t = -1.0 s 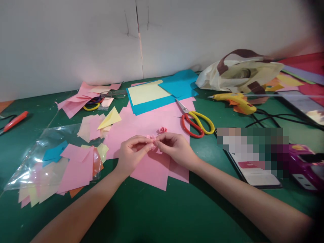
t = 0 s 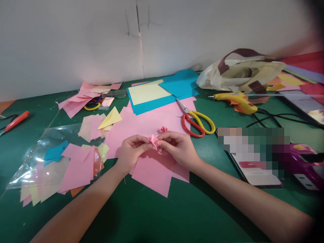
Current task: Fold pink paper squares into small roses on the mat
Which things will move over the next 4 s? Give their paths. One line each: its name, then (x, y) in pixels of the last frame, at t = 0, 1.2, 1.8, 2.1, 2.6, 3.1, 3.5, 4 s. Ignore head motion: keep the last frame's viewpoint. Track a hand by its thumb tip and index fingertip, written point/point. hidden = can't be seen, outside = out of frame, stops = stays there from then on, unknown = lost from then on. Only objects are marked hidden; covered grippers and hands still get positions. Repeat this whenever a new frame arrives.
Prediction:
left hand: (154, 144)/(150, 143) (151, 139)/(154, 139) (154, 142)/(155, 143) (153, 140)/(153, 145) (153, 141)/(152, 137) (151, 142)/(148, 142) (152, 145)/(152, 144) (157, 149)/(157, 136)

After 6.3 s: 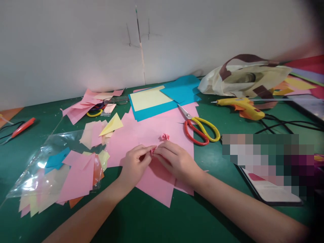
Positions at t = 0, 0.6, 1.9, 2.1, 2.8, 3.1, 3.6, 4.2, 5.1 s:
small pink paper rose: (153, 151) (153, 152) (155, 152) (154, 151) (154, 152) (153, 156) (153, 160) (156, 150) (155, 148)
left hand: (151, 152)/(159, 147) (152, 152)/(159, 145) (155, 152)/(163, 142) (154, 150)/(160, 141) (155, 156)/(161, 148) (154, 157)/(157, 163) (157, 160)/(163, 163) (158, 154)/(163, 142) (156, 151)/(159, 142)
right hand: (157, 154)/(153, 157) (157, 155)/(155, 157) (161, 153)/(158, 155) (161, 154)/(158, 157) (159, 154)/(154, 156) (156, 159)/(153, 160) (154, 165)/(150, 160) (159, 151)/(153, 147) (160, 149)/(154, 141)

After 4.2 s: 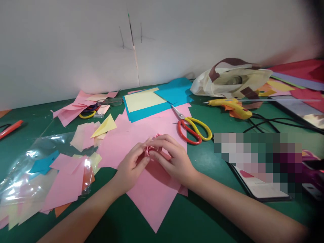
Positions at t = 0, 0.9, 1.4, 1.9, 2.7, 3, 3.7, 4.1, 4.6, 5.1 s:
small pink paper rose: (149, 151) (147, 148) (146, 152) (148, 152) (143, 147) (143, 144) (147, 148) (168, 126) (169, 124) (170, 123)
small pink paper rose: (157, 136) (157, 136) (157, 136) (157, 136) (157, 137) (154, 142) (154, 150) (173, 131) (172, 135) (172, 135)
pink paper square: hidden hidden hidden hidden hidden hidden hidden hidden (146, 221) (147, 200)
left hand: (151, 155)/(156, 142) (148, 151)/(152, 142) (148, 151)/(149, 148) (147, 148)/(148, 149) (147, 150)/(145, 144) (146, 148)/(143, 141) (147, 151)/(143, 141) (147, 162)/(151, 154) (171, 213)/(177, 185) (146, 156)/(148, 149)
right hand: (152, 151)/(145, 147) (153, 149)/(146, 141) (150, 150)/(146, 150) (152, 149)/(147, 150) (158, 142)/(155, 131) (154, 146)/(150, 138) (152, 154)/(143, 146) (166, 131)/(164, 124) (164, 132)/(163, 122) (152, 159)/(153, 152)

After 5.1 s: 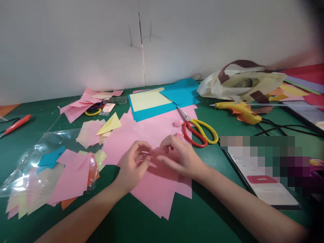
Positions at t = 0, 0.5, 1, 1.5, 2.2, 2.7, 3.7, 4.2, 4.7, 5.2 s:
pink paper square: (156, 187) (153, 185) (174, 221) (182, 214) (156, 146) (146, 146) (155, 145) (155, 147) (157, 144) (158, 143)
pink paper square: (152, 199) (154, 178) stops
left hand: (151, 156)/(153, 149) (142, 143)/(143, 140) (164, 202)/(156, 173) (179, 215)/(181, 212) (155, 155)/(157, 144) (142, 141)/(142, 129) (152, 151)/(149, 138) (149, 148)/(144, 137) (145, 145)/(141, 139) (142, 143)/(141, 139)
right hand: (157, 159)/(159, 152) (152, 167)/(145, 156) (164, 147)/(159, 149) (169, 135)/(164, 140) (160, 148)/(161, 132) (161, 149)/(155, 153) (165, 141)/(166, 139) (160, 145)/(162, 149) (162, 142)/(170, 150) (163, 140)/(168, 148)

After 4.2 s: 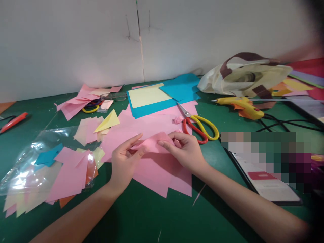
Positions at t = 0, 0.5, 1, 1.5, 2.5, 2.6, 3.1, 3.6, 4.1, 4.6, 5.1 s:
pink paper square: (154, 144) (156, 141) (157, 140) (158, 139) (159, 138) (159, 137) (160, 145) (157, 140) (157, 143) (151, 134) (165, 138)
left hand: (148, 146)/(143, 134) (144, 143)/(140, 136) (140, 140)/(140, 136) (143, 143)/(143, 138) (142, 140)/(143, 137) (143, 140)/(143, 136) (151, 150)/(149, 160) (147, 148)/(146, 160) (150, 149)/(149, 159) (147, 143)/(144, 153) (152, 147)/(152, 151)
right hand: (159, 142)/(162, 146) (161, 139)/(169, 147) (162, 137)/(168, 145) (162, 136)/(170, 146) (165, 135)/(168, 142) (165, 135)/(168, 141) (163, 141)/(161, 141) (160, 148)/(172, 122) (154, 151)/(157, 158) (185, 122)/(182, 132) (162, 141)/(172, 157)

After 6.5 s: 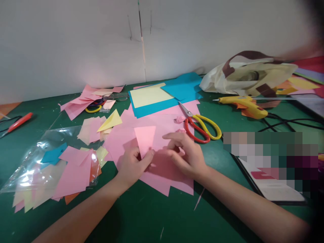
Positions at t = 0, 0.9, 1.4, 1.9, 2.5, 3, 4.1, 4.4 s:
pink paper square: (145, 139) (157, 141) (154, 141) (157, 142) (166, 165) (173, 169) (166, 179) (161, 173)
left hand: (154, 150)/(149, 164) (151, 147)/(151, 137) (141, 140)/(149, 135) (162, 162)/(149, 132) (160, 188)/(159, 154) (157, 181)/(167, 179) (152, 184)/(164, 186) (156, 178)/(161, 179)
right hand: (168, 145)/(165, 137) (166, 147)/(154, 135) (170, 149)/(155, 128) (168, 162)/(151, 131) (175, 182)/(160, 172) (173, 174)/(170, 145) (177, 177)/(161, 169) (174, 175)/(167, 179)

